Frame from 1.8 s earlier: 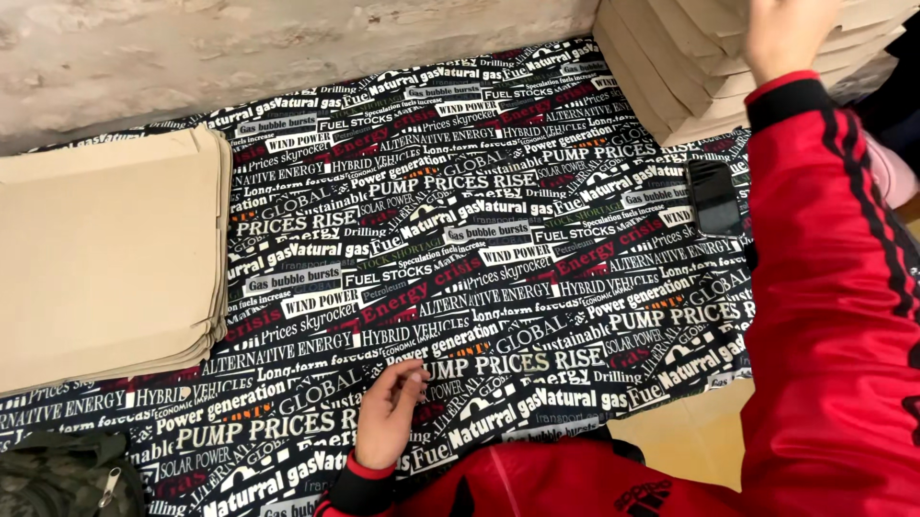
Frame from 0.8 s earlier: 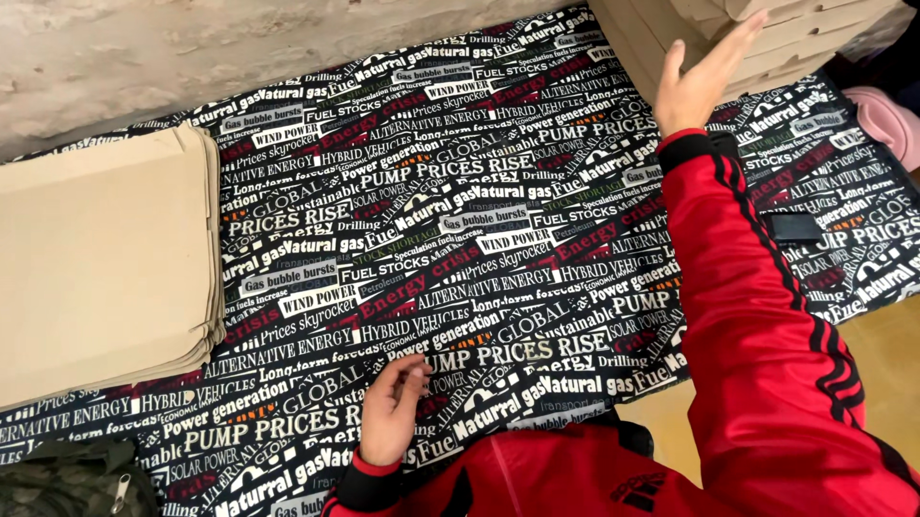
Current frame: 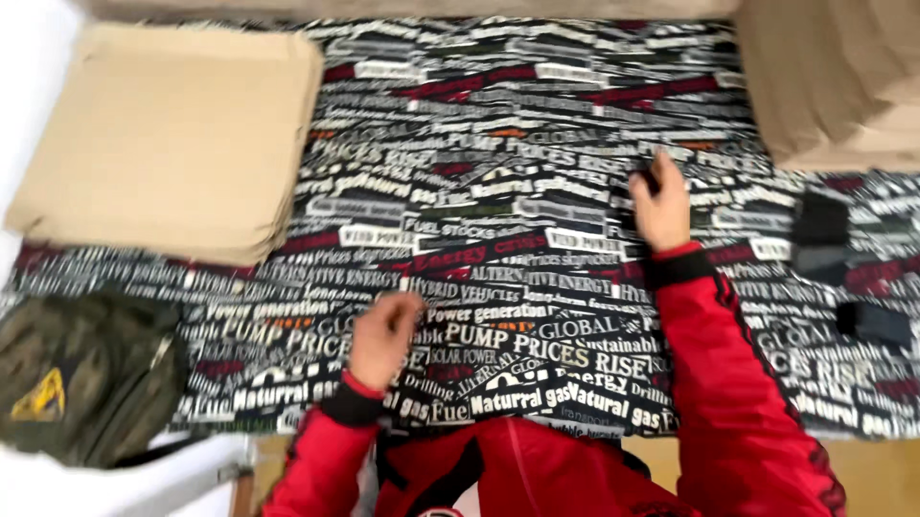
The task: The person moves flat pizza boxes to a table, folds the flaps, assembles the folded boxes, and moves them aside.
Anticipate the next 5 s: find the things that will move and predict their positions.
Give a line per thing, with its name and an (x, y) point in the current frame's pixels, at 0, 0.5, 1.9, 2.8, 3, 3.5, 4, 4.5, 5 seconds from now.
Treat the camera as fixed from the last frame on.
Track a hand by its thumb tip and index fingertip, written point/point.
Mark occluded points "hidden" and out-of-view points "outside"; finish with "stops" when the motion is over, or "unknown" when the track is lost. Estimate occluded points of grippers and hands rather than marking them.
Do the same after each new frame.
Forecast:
brown cardboard pizza box lid: (170, 141) (170, 158) (464, 167) (488, 150) (492, 152) (485, 178) (510, 143) (509, 146) (510, 153)
left hand: (410, 302)/(415, 297) (253, 247)/(229, 225) (501, 262)/(509, 250) (393, 236)/(396, 234) (367, 228)/(373, 214) (398, 231)/(391, 223) (447, 236)/(438, 211) (400, 219)/(399, 212) (400, 218)/(404, 198)
right hand: (636, 179)/(661, 152) (548, 260)/(545, 226) (552, 265)/(551, 252) (574, 235)/(577, 238) (580, 239)/(583, 240) (672, 218)/(680, 195) (571, 241)/(580, 224) (579, 234)/(589, 233) (573, 249)/(579, 243)

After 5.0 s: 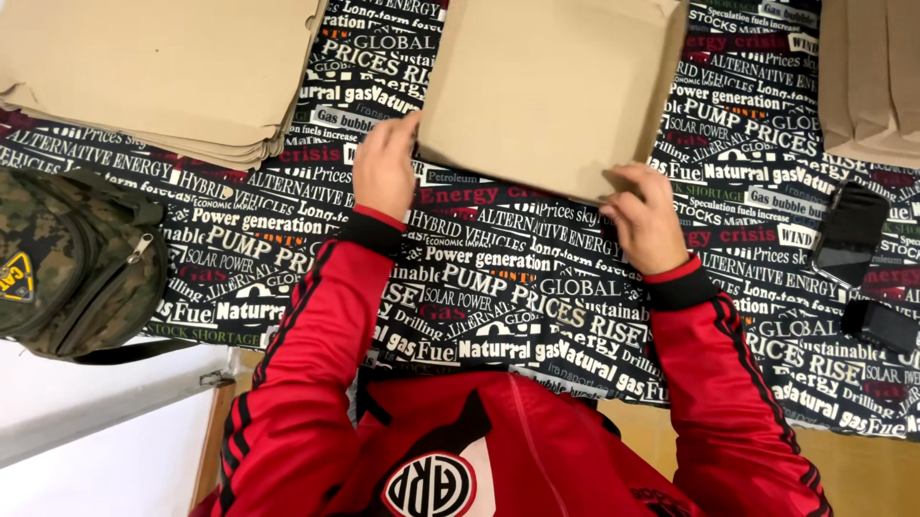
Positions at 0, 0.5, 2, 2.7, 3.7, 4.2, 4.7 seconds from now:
brown cardboard pizza box lid: (549, 86) (551, 114) (654, 106) (590, 99) (636, 84) (637, 84) (647, 87)
left hand: (413, 144)/(421, 122) (436, 156)/(443, 144) (502, 131)/(513, 119) (481, 137)/(484, 121) (488, 131)/(493, 129) (501, 130)/(500, 127) (447, 110)/(457, 94)
right hand: (596, 207)/(603, 202) (685, 177)/(706, 152) (607, 198)/(602, 190) (676, 183)/(678, 165) (617, 189)/(609, 171) (617, 190)/(605, 173) (648, 184)/(637, 171)

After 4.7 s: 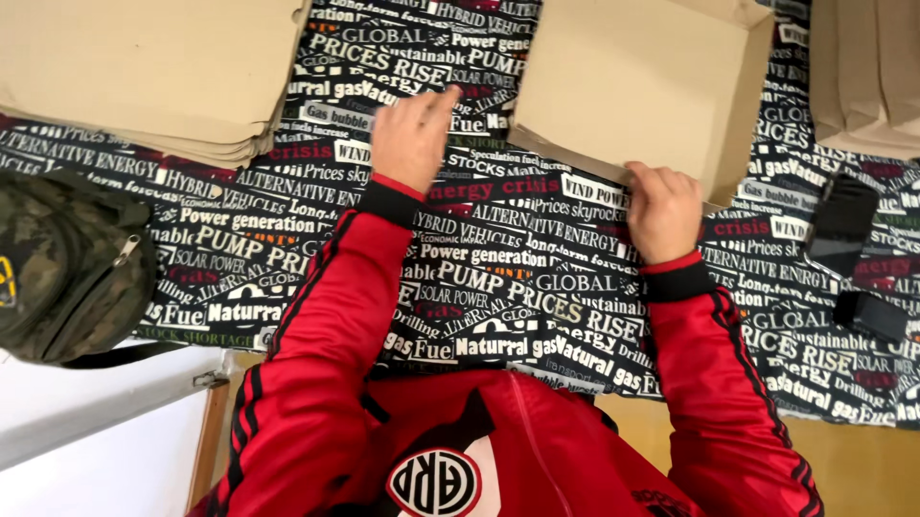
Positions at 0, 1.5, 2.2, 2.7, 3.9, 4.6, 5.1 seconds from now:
brown cardboard pizza box lid: (640, 83) (720, 33) (709, 45) stops
brown cardboard pizza box base: (144, 60) (229, 57) (459, 60) (468, 65) (431, 90) (453, 62) (469, 59)
left hand: (437, 108)/(448, 91) (356, 132)/(370, 126) (300, 127)/(311, 118) (355, 128)/(348, 118) (414, 183)/(401, 183) (357, 176)/(351, 172) (391, 159)/(385, 147)
right hand: (641, 180)/(630, 168) (626, 153)/(642, 128) (556, 167)/(558, 160) (556, 168)/(553, 162) (595, 117)/(596, 95) (520, 159)/(516, 136) (521, 160)/(519, 144)

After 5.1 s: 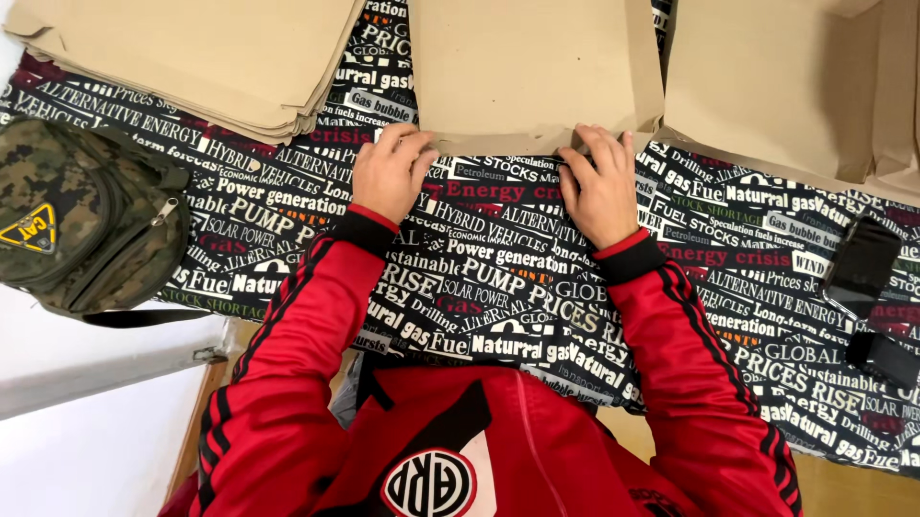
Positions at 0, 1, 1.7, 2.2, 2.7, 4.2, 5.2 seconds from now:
brown cardboard pizza box base: (535, 60) (538, 61) (519, 63) (521, 72) (476, 97) (537, 84) (504, 89)
left hand: (434, 152)/(430, 139) (425, 130)/(428, 128) (360, 113)/(395, 64) (394, 100)/(405, 68) (342, 129)/(352, 106) (407, 136)/(412, 132) (390, 136)/(405, 125)
right hand: (561, 166)/(561, 151) (561, 169)/(562, 153) (570, 168)/(568, 154) (617, 166)/(603, 163) (633, 172)/(643, 159) (573, 197)/(588, 199) (618, 169)/(639, 143)

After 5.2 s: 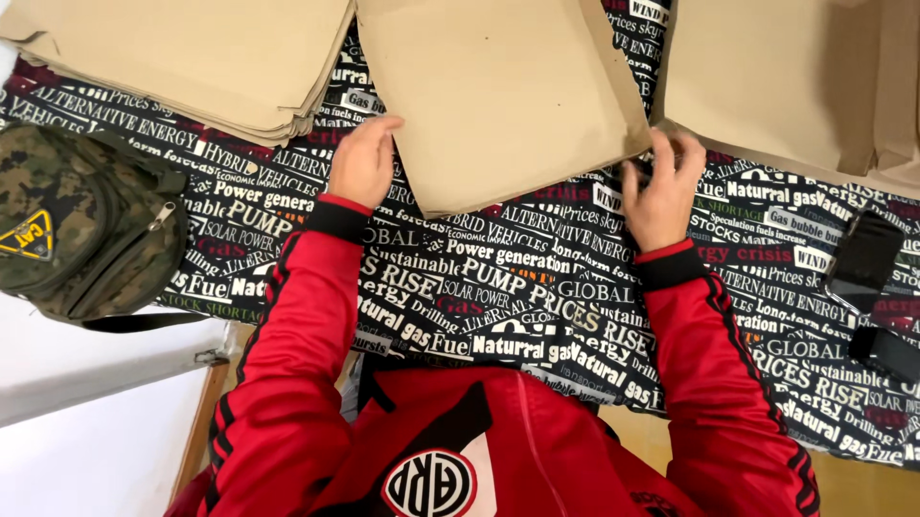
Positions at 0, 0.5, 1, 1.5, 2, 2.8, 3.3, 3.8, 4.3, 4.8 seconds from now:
brown cardboard pizza box lid: (769, 69) (769, 69) (769, 69) (769, 69) (769, 69) (769, 69) (769, 65) (774, 44) (587, 49) (551, 42)
brown cardboard pizza box base: (500, 86) (495, 98) (488, 106) (488, 87) (501, 84) (511, 83) (511, 81) (509, 80) (433, 121) (400, 114)
left hand: (387, 135)/(402, 124) (428, 194)/(437, 186) (491, 248)/(502, 223) (367, 195)/(366, 190) (403, 182)/(394, 179) (397, 178)/(394, 165) (396, 180)/(398, 177) (395, 181)/(397, 179) (400, 185)/(395, 179) (410, 186)/(397, 177)
right hand: (616, 166)/(637, 139) (592, 187)/(613, 140) (601, 191)/(606, 149) (582, 190)/(590, 182) (587, 186)/(592, 181) (643, 157)/(659, 131) (712, 101)/(716, 108) outside (706, 98)/(701, 95) (618, 115)/(624, 107)

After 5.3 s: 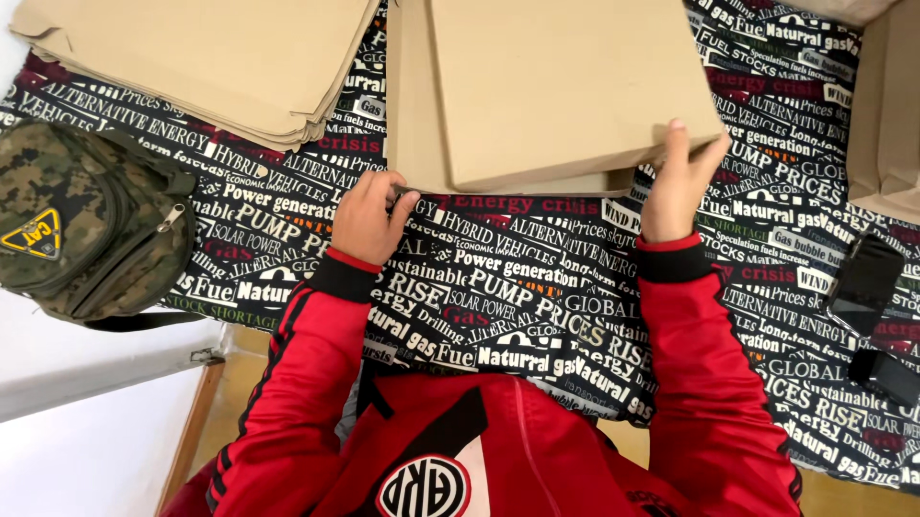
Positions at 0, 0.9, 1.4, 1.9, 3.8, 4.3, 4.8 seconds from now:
brown cardboard pizza box lid: (572, 69) (503, 79) (532, 82) (778, 73) hidden hidden hidden
brown cardboard pizza box base: (420, 115) (500, 181) (507, 189) hidden hidden hidden hidden
left hand: (417, 194)/(402, 187) (412, 188)/(385, 158) (424, 196)/(417, 160) (445, 215)/(451, 196) (459, 212)/(462, 202) stops
right hand: (684, 121)/(716, 115) (594, 159)/(619, 119) (518, 215)/(557, 139) (708, 123)/(741, 109) unknown

